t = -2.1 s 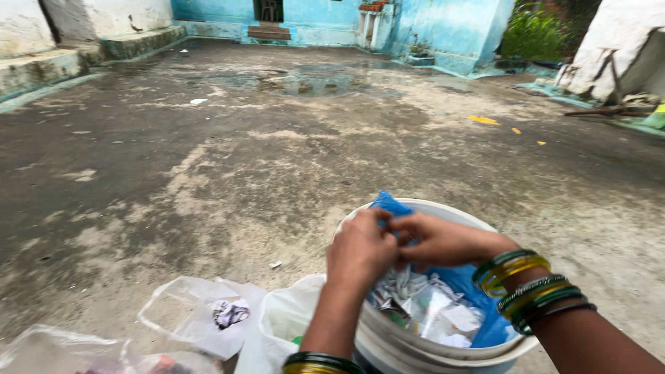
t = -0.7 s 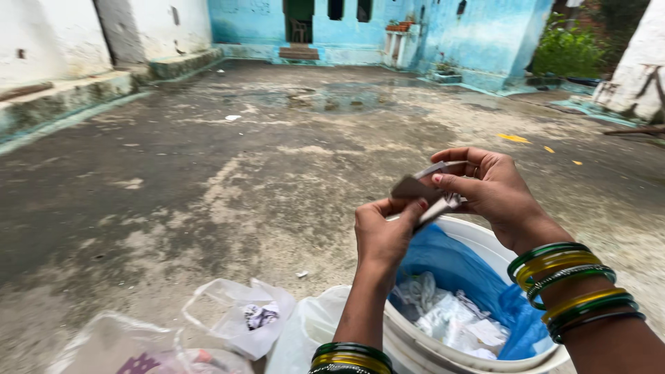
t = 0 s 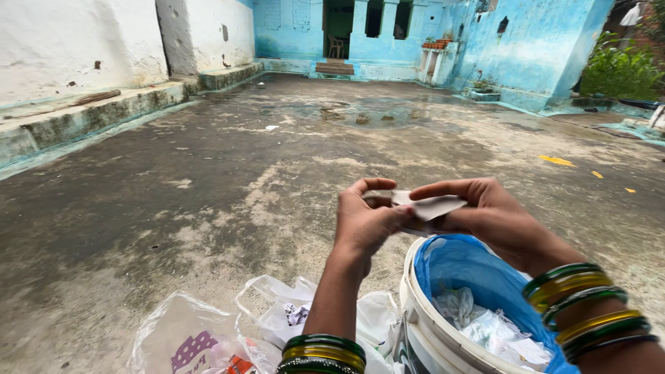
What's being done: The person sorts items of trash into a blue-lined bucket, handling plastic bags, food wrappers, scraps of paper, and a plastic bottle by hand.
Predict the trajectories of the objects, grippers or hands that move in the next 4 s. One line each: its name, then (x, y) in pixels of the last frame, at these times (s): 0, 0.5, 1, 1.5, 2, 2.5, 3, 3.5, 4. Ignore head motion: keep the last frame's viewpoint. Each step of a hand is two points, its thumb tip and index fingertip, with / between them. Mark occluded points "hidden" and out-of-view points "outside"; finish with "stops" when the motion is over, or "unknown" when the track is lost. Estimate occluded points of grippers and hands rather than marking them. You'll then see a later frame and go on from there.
folded brown cardboard scrap: (421, 209) (369, 230) (301, 255) (284, 296) (308, 286) (300, 300) (291, 315) stops
left hand: (410, 209)/(394, 185) (361, 229)/(354, 200) (291, 251)/(283, 246) (263, 279)/(272, 306) (261, 286)/(270, 309) (283, 287)/(278, 280) (268, 306)/(266, 293) (305, 252)/(298, 242) (430, 239)/(425, 226)
right hand: (443, 218)/(418, 198) (385, 232)/(372, 212) (314, 248)/(312, 240) (303, 307)/(287, 299) (310, 304)/(314, 284) (299, 307)/(299, 312) (296, 313)/(298, 300) (307, 250)/(301, 244) (439, 240)/(426, 231)

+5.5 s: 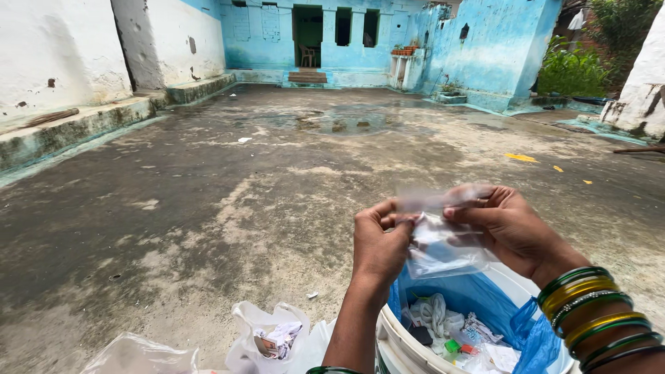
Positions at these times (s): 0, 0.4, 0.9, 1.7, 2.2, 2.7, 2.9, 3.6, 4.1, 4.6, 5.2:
clear plastic wrapper: (442, 234) (420, 235) (379, 254) (265, 290) outside hidden hidden hidden hidden hidden hidden
crumpled white tissue: (499, 358) (499, 358) (499, 358) (499, 358) (499, 358) (499, 358) (499, 358) (499, 358) (499, 358) (444, 277) (406, 234)
clear carrier bag with purple print: (143, 359) (143, 359) (143, 359) (143, 359) outside outside outside stops
left hand: (415, 218)/(414, 201) (400, 229)/(391, 222) (363, 246)/(368, 236) (250, 286)/(257, 280) outside outside (162, 373)/(138, 351) (410, 268)/(392, 261) (463, 298)/(434, 279) (442, 287)/(413, 251) (393, 214)/(390, 231)
right hand: (454, 208)/(445, 200) (434, 226)/(431, 226) (390, 257)/(370, 229) (276, 302)/(257, 277) outside outside outside/(167, 372) (411, 276)/(393, 265) outside/(476, 346) (449, 256)/(444, 253) (418, 225)/(409, 219)

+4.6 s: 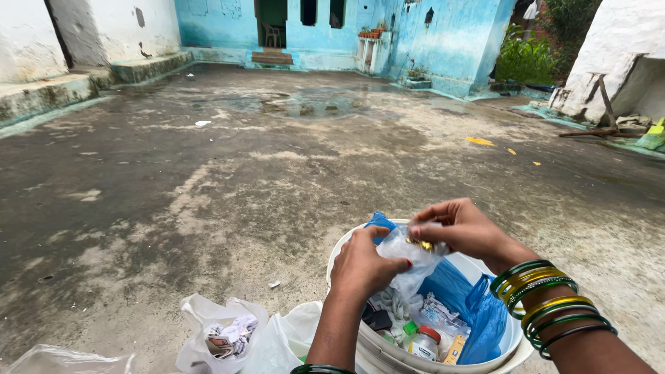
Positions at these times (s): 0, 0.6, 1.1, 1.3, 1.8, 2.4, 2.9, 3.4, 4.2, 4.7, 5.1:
crumpled white tissue: (412, 257) (371, 216) (389, 212) (370, 220) (366, 213) (350, 207) (235, 239) (88, 340) hidden hidden hidden
left hand: (410, 266)/(381, 232) (360, 194)/(358, 212) (377, 186)/(377, 194) (373, 204)/(350, 191) (369, 197)/(365, 194) (360, 198)/(354, 187) (268, 226)/(262, 216) (132, 269)/(141, 258) (199, 279)/(189, 272) (380, 252)/(368, 244) (424, 267)/(399, 247)
right hand: (416, 235)/(412, 232) (386, 205)/(377, 199) (396, 199)/(393, 175) (388, 199)/(375, 174) (380, 197)/(375, 188) (369, 194)/(362, 178) (275, 230)/(268, 201) (159, 300)/(147, 283) (187, 318)/(184, 304) (373, 252)/(360, 247) (414, 279)/(399, 268)

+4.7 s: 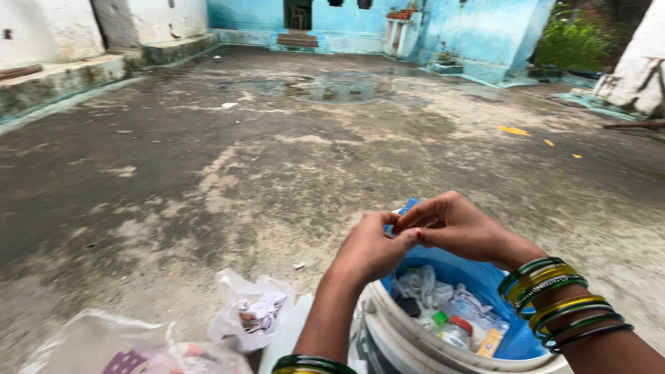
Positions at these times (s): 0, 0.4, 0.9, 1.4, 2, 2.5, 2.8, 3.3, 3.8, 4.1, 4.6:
crumpled white plastic bag: (419, 286) hidden hidden hidden hidden (456, 223) (462, 198) (472, 165) (432, 161) (455, 146) (455, 164)
left hand: (419, 235)/(404, 227) (462, 254)/(434, 233) (459, 256)/(438, 242) (449, 255)/(432, 243) (445, 257)/(436, 243) (431, 202)/(395, 181) (457, 179)/(421, 146) (443, 137)/(411, 100) (425, 130)/(412, 114) (447, 148)/(414, 79) (456, 151)/(424, 125)
right hand: (410, 236)/(396, 230) (446, 267)/(431, 255) (448, 294)/(446, 292) (431, 291)/(433, 293) (443, 288)/(443, 284) (474, 172)/(463, 168) (468, 131)/(448, 134) (471, 149)/(459, 121) (473, 120)/(439, 131) (456, 153)/(448, 112) (458, 135)/(433, 119)

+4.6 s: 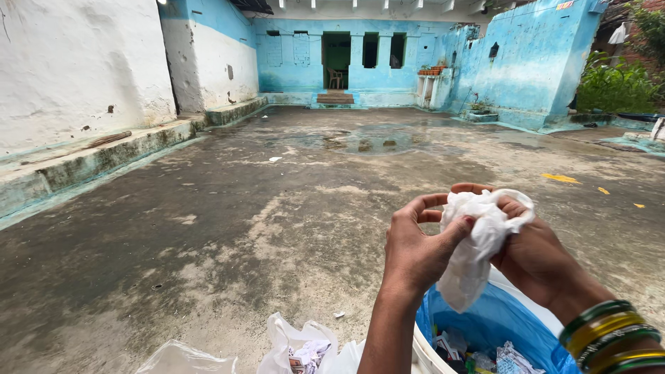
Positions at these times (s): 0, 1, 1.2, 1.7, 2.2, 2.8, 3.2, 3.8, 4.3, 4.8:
crumpled white plastic bag: (474, 239) (457, 236) (433, 217) (471, 236) (425, 226) (410, 232) (372, 256) (232, 330) outside outside
clear carrier bag with purple print: (187, 362) (187, 362) (187, 362) (187, 362) (187, 362) (187, 362) (187, 362) (187, 362) outside outside
left hand: (476, 225)/(449, 200) (447, 230)/(433, 204) (415, 221)/(400, 194) (465, 247)/(451, 224) (428, 221)/(418, 208) (422, 236)/(403, 211) (374, 246)/(362, 241) (227, 333)/(201, 329) outside outside
right hand: (480, 208)/(457, 193) (467, 231)/(449, 204) (479, 263)/(448, 183) (475, 220)/(465, 195) (438, 257)/(420, 199) (432, 233)/(423, 222) (386, 261)/(363, 225) (236, 331)/(225, 303) outside outside

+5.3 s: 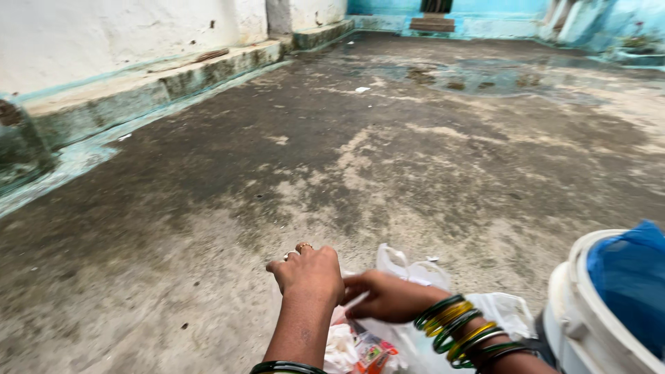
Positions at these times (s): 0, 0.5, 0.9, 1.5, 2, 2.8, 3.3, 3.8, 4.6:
left hand: (334, 292)/(321, 267) (543, 233)/(536, 222) outside outside outside (623, 158)/(608, 134) (653, 184)/(660, 168) (593, 206)/(617, 182) outside
right hand: (349, 317)/(330, 300) (550, 247)/(519, 216) outside/(650, 248) outside outside/(659, 270) outside outside outside outside

